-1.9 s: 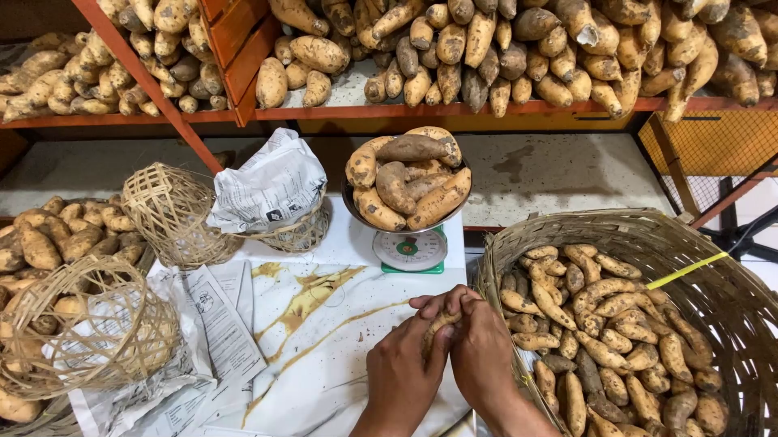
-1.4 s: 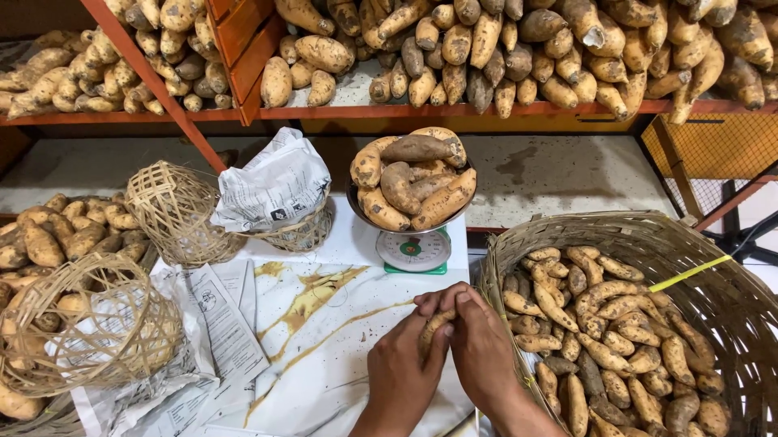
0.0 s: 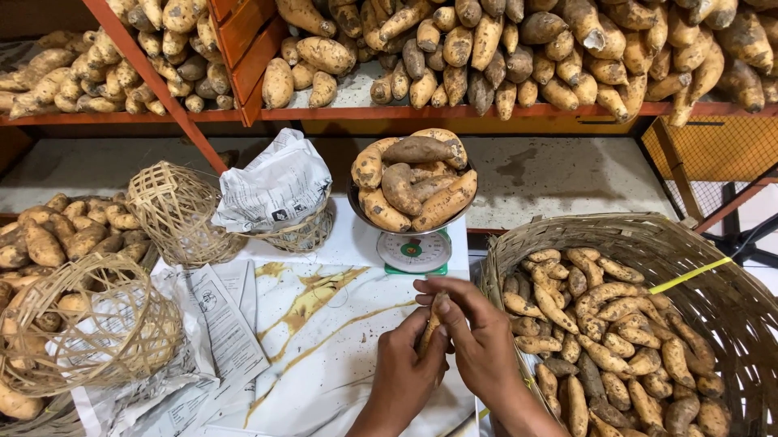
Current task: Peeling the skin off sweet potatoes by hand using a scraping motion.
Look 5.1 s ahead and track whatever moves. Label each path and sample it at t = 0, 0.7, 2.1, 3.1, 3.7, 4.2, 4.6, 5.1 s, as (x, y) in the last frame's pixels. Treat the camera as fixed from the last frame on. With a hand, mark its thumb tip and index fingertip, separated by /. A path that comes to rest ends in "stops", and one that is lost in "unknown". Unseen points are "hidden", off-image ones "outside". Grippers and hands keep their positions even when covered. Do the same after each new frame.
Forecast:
tapered tan sweet potato: (433, 328) (435, 334) (428, 323) (406, 317) (406, 315) (418, 314) (411, 317) (403, 314)
left hand: (444, 324)/(446, 342) (419, 311)/(444, 320) (409, 306)/(433, 315) (392, 295)/(403, 300) (393, 292)/(401, 309) (410, 300)/(414, 318) (402, 296)/(407, 310) (390, 292)/(399, 299)
right hand: (439, 301)/(429, 281) (429, 311)/(422, 269) (428, 302)/(417, 309) (398, 348)/(413, 288) (395, 354)/(410, 291) (407, 337)/(418, 275) (401, 355)/(412, 286) (392, 356)/(406, 291)

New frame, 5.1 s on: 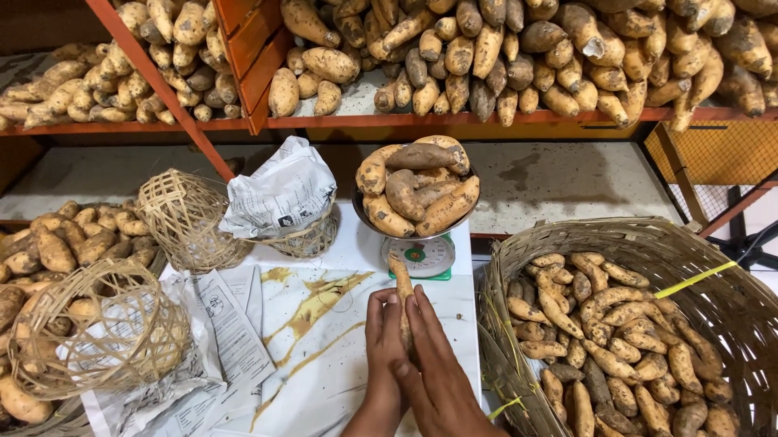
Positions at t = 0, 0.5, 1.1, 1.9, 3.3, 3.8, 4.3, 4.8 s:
tapered tan sweet potato: (406, 318) (413, 319) (434, 320) (420, 319) (414, 313) (435, 324) (416, 313) (403, 316)
left hand: (393, 296)/(402, 303) (402, 303)/(410, 315) (425, 311)/(435, 326) (421, 306)/(428, 315) (403, 300)/(413, 308) (421, 314)/(430, 323) (401, 303)/(414, 317) (381, 298)/(399, 291)
right hand: (396, 359)/(409, 295) (413, 336)/(421, 279) (437, 306)/(424, 274) (426, 315)/(428, 266) (403, 359)/(427, 291) (427, 309)/(421, 272) (421, 330)/(418, 293) (404, 341)/(411, 289)

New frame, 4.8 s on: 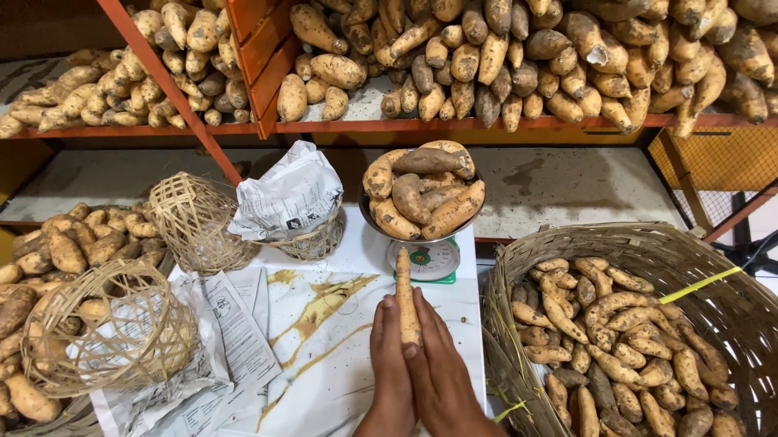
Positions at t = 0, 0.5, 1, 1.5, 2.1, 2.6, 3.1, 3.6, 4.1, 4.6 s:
tapered tan sweet potato: (408, 316) (426, 309) (429, 317) (425, 317) (430, 306) (431, 312) (439, 311) (444, 314) (443, 318) (409, 304)
left hand: (387, 298)/(404, 292) (419, 302)/(429, 306) (412, 307)/(427, 301) (398, 303)/(420, 288) (436, 317)/(429, 304) (440, 320)/(426, 303) (446, 321)/(434, 308) (447, 327)/(438, 309) (430, 312)/(445, 317) (396, 294)/(407, 295)
right hand: (411, 340)/(417, 290) (430, 309)/(412, 289) (425, 306)/(405, 293) (418, 323)/(413, 280) (450, 307)/(448, 300) (456, 310)/(453, 302) (462, 311)/(458, 314) (464, 313)/(458, 314) (439, 308)/(435, 305) (409, 354)/(416, 295)

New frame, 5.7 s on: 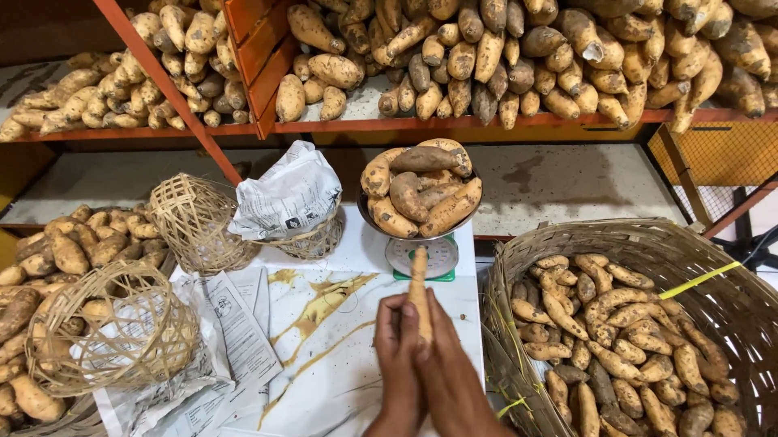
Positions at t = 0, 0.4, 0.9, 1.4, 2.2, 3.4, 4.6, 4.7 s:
tapered tan sweet potato: (419, 311) (434, 315) (452, 310) (423, 317) (407, 330) (413, 349) (420, 327) (422, 324)
left hand: (415, 307)/(423, 308) (427, 314)/(441, 312) (445, 323)/(453, 300) (394, 291)/(398, 286) (368, 288)/(396, 299) (361, 294)/(407, 321) (393, 300)/(424, 290) (402, 302)/(425, 284)
right hand: (417, 324)/(425, 284) (437, 300)/(406, 289) (452, 296)/(430, 286) (430, 348)/(419, 317) (410, 339)/(412, 315) (420, 317)/(404, 322) (411, 330)/(417, 298) (419, 326)/(421, 293)

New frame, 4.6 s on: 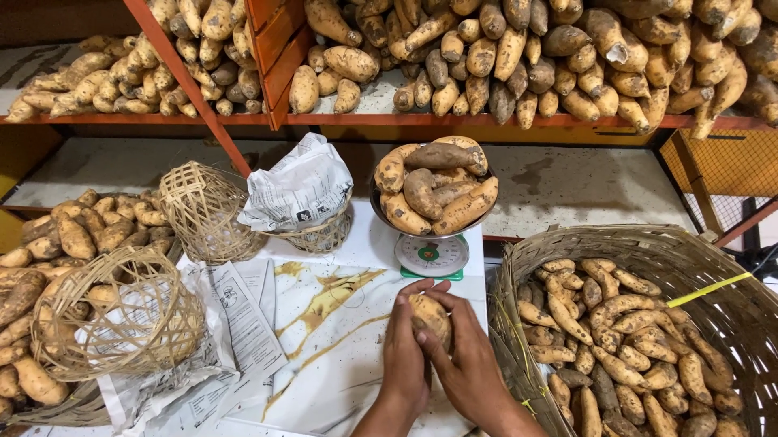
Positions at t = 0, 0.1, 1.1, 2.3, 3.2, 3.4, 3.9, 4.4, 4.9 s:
tapered tan sweet potato: (430, 325) (433, 323) (441, 317) (452, 345) (449, 349) (456, 352) (456, 353) (447, 351) (439, 344)
left hand: (404, 297)/(435, 288) (414, 300)/(437, 282) (418, 304)/(446, 291) (429, 306)/(456, 300) (424, 304)/(457, 306) (444, 309)/(462, 310) (434, 309)/(458, 307) (422, 301)/(458, 303) (419, 302)/(443, 313)
right hand: (422, 328)/(428, 296) (430, 325)/(432, 291) (450, 316)/(448, 291) (477, 289)/(480, 284) (466, 288)/(447, 301) (471, 287)/(445, 304) (468, 287)/(444, 309) (433, 314)/(433, 298) (438, 325)/(437, 282)

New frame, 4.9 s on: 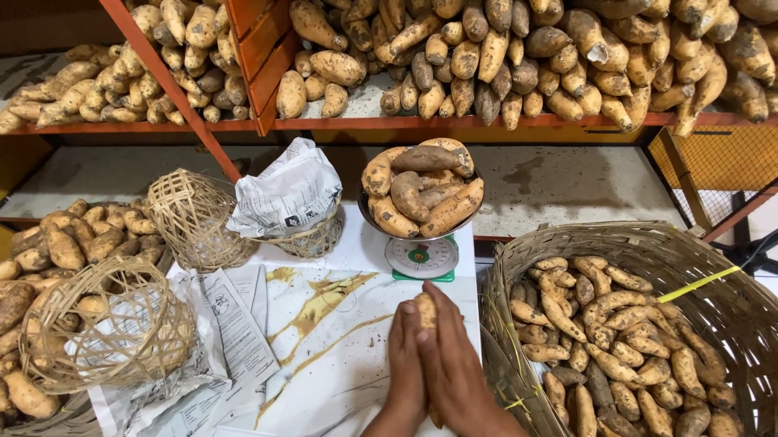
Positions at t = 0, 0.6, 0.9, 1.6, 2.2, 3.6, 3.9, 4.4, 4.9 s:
tapered tan sweet potato: (429, 346) (416, 340) (442, 363) (437, 354) (423, 354) (433, 358) (429, 358) (432, 351) (419, 323)
left hand: (408, 305)/(433, 315) (396, 305)/(418, 295) (427, 316)/(445, 323) (409, 308)/(440, 309) (406, 294)/(438, 301) (411, 305)/(436, 324) (419, 308)/(440, 314) (413, 311)/(431, 315) (408, 317)/(420, 295)
right hand: (425, 328)/(426, 284) (403, 359)/(410, 298) (438, 299)/(415, 280) (455, 294)/(420, 285) (420, 324)/(427, 269) (438, 297)/(423, 274) (424, 327)/(417, 285) (429, 324)/(431, 279) (426, 337)/(430, 294)

